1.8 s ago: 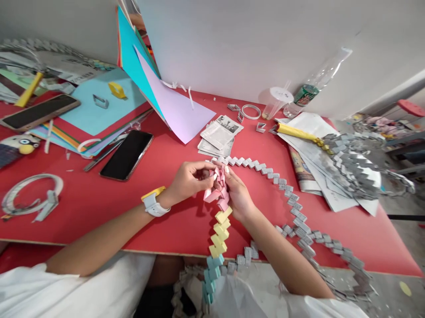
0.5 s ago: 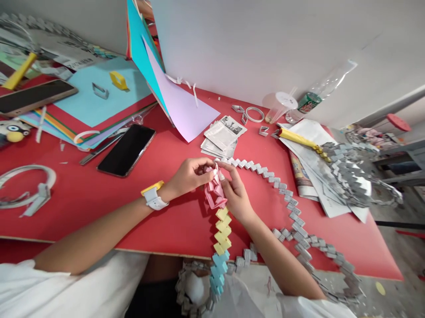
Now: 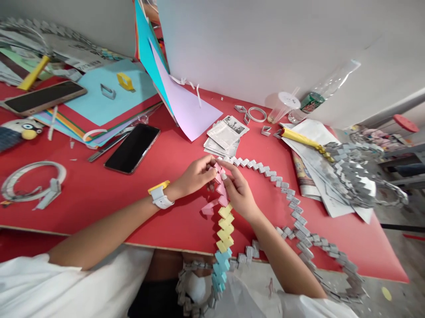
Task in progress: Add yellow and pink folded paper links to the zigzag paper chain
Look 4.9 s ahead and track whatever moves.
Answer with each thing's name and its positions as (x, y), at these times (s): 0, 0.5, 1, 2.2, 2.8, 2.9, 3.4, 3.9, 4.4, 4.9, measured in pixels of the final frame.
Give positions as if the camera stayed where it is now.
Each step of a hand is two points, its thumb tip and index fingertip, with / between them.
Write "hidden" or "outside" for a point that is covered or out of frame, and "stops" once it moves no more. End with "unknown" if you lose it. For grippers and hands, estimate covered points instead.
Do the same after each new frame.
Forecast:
zigzag paper chain with pink, yellow, blue and grey links: (225, 231) (230, 226) (235, 221) (224, 224) (226, 222) (227, 223) (234, 224) (224, 225) (222, 223) (221, 221)
pink folded paper link: (209, 208) (219, 204) (218, 157) (208, 180) (213, 176) (214, 178) (227, 167) (223, 166) (222, 168) (228, 165)
left hand: (221, 168)/(219, 169) (225, 210)/(225, 195) (217, 162)/(224, 158) (223, 171)/(210, 169) (223, 169)/(223, 173) (223, 169)/(224, 171) (218, 172)/(229, 166) (222, 168)/(222, 168) (221, 168)/(220, 166) (222, 169)/(220, 171)

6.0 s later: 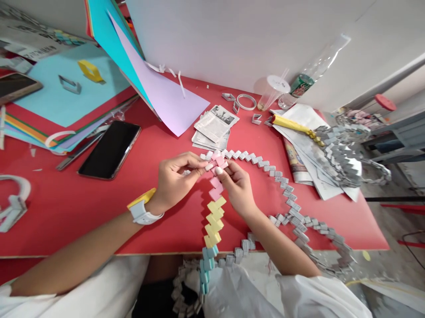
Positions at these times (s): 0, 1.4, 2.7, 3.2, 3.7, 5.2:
zigzag paper chain with pink, yellow, blue and grey links: (214, 225) (233, 234) (162, 139) (180, 152) (184, 173) (129, 220)
pink folded paper link: (216, 161) (211, 173) hidden hidden hidden hidden
left hand: (210, 167)/(206, 169) (216, 161)/(210, 164) (121, 155)/(122, 147) (119, 167)/(124, 153) (109, 175)/(122, 160) (268, 227)/(312, 202)
right hand: (216, 168)/(212, 165) (211, 186)/(216, 187) (279, 82)/(275, 102) unknown

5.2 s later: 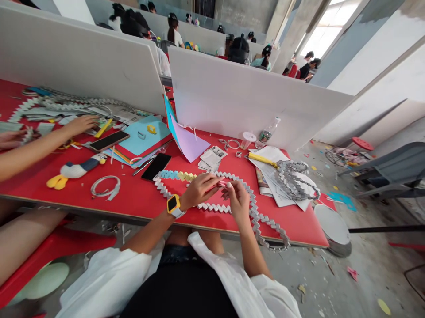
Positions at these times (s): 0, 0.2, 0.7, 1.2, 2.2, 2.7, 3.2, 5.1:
zigzag paper chain with pink, yellow, blue and grey links: (184, 178) (184, 178) (184, 175) (181, 177) (131, 171) (160, 177) (191, 181) (197, 195)
left hand: (218, 187)/(226, 177) (217, 186)/(226, 176) (218, 188)/(227, 174) (217, 186)/(225, 176) (78, 132)/(63, 119) (56, 133)/(57, 140) (138, 162)/(135, 159) (131, 147)/(132, 147)
right hand: (228, 183)/(224, 189) (227, 181)/(221, 195) (223, 186)/(216, 193) (221, 187)/(216, 194) (220, 223)/(220, 208) (277, 201)/(280, 192) (311, 175)/(316, 172) (205, 188)/(204, 181)

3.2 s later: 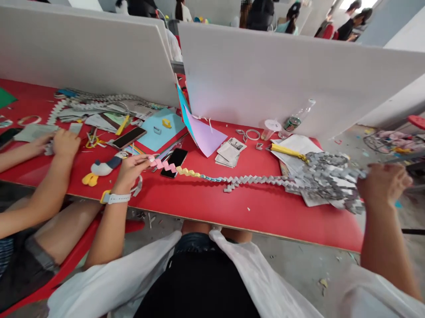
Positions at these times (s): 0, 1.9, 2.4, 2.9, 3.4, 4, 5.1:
zigzag paper chain with pink, yellow, blue and grey links: (209, 178) (215, 192) (214, 191) (214, 194) (216, 192) stops
left hand: (156, 161)/(153, 157) (148, 145)/(149, 144) (150, 150)/(150, 149) unknown
right hand: (354, 171)/(362, 167) (224, 184)/(222, 176) (225, 184)/(222, 177) (225, 184)/(222, 177) stops

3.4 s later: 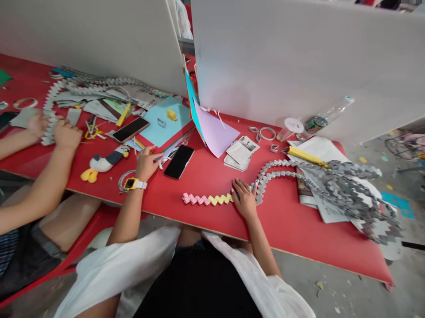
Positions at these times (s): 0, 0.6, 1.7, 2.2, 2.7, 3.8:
zigzag paper chain with pink, yellow, blue and grey links: (222, 200) (224, 201) (225, 201) (226, 202) (226, 202) (249, 190)
right hand: (234, 191)/(231, 183) (234, 192)/(231, 184) (237, 190)/(232, 184) (237, 190)/(232, 183) (237, 191)/(232, 184) (245, 196)/(226, 188)

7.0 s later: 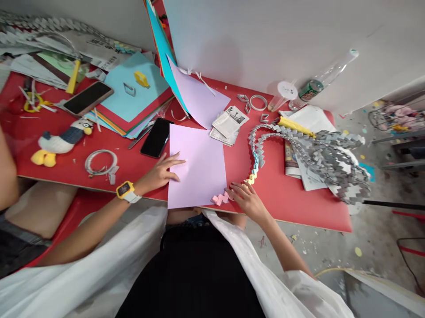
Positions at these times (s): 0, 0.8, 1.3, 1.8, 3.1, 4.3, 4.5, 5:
lilac paper sheet: (197, 166) (192, 166) (189, 168) (188, 170) (188, 170) (189, 169) (189, 170) (192, 169)
left hand: (169, 172)/(178, 181) (200, 208)/(208, 201) (200, 208)/(207, 202) (201, 213)/(206, 206) (211, 201)/(218, 200) (201, 147)/(198, 130) (201, 146)/(197, 131) (198, 133)/(195, 134)
right hand: (238, 195)/(225, 188) (235, 199)/(224, 194) (226, 207)/(216, 198) (222, 205)/(215, 197) (221, 201)/(216, 194) (217, 202)/(213, 192) (212, 205)/(212, 193) (212, 202)/(210, 191)

